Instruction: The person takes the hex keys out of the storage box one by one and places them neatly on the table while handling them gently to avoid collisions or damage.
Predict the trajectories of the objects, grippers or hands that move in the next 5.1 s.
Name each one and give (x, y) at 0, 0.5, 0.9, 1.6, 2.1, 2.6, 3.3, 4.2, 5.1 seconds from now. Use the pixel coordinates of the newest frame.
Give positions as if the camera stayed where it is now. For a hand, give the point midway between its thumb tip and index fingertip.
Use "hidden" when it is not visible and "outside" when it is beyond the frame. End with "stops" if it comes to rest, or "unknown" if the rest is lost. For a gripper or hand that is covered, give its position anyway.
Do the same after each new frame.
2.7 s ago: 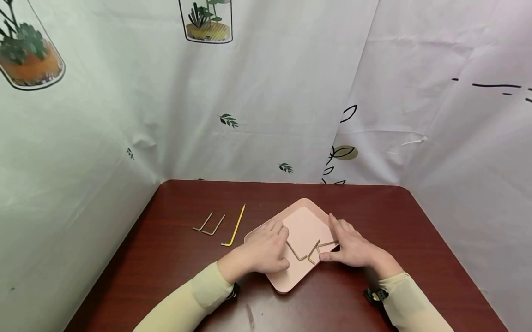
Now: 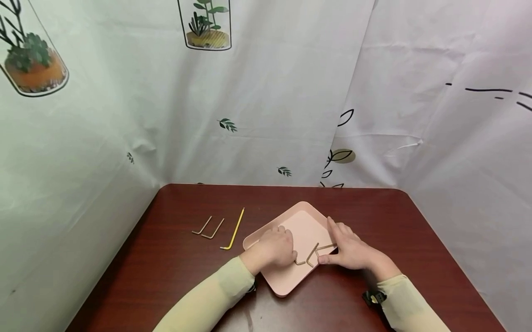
left hand: (286, 250) (284, 253) (282, 248) (281, 246) (281, 247) (280, 248) (279, 246) (278, 240) (266, 233)

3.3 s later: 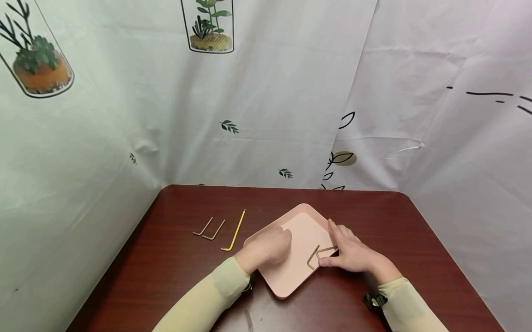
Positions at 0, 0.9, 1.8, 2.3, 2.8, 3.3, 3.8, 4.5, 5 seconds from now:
left hand: (280, 248) (279, 242) (266, 235) (255, 235) (247, 233) (242, 229) (234, 228) (221, 227) (212, 222)

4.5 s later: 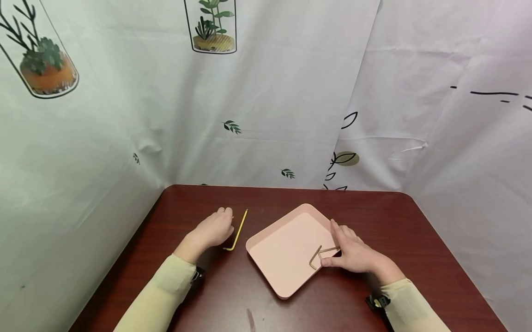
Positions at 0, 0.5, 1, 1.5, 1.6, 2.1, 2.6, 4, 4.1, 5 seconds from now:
left hand: (224, 227) (214, 222) (206, 219) (198, 217) (197, 217) (193, 218) stops

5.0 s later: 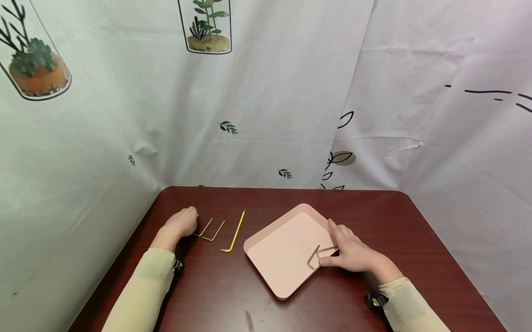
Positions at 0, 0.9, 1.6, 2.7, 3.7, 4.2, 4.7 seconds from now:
left hand: (187, 221) (188, 221) (186, 218) (200, 213) (215, 216) (226, 221) (239, 226)

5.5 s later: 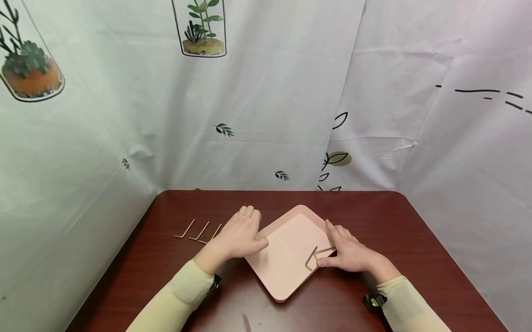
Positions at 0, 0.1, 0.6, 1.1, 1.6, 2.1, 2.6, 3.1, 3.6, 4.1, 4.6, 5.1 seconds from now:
left hand: (253, 236) (256, 237) (266, 241) (276, 245) (283, 250) (288, 254) (295, 255) (297, 254) (300, 255) (299, 255) (298, 257) (296, 251)

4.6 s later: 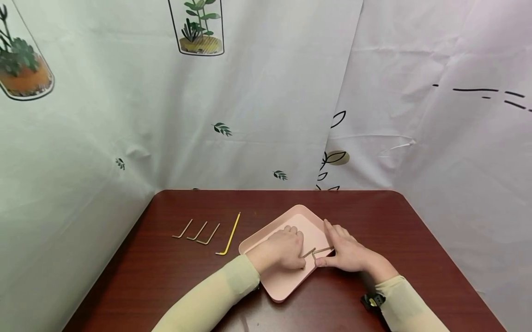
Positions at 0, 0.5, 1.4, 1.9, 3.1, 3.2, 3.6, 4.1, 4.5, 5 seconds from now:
small brass-colored hex key: (305, 255) (305, 251) (308, 250) (307, 251) (304, 252) (304, 250) (302, 246) (297, 242) (292, 239) (287, 235)
left hand: (297, 256) (295, 250) (298, 251) (297, 253) (293, 254) (293, 254) (291, 251) (286, 247) (283, 246) (277, 241)

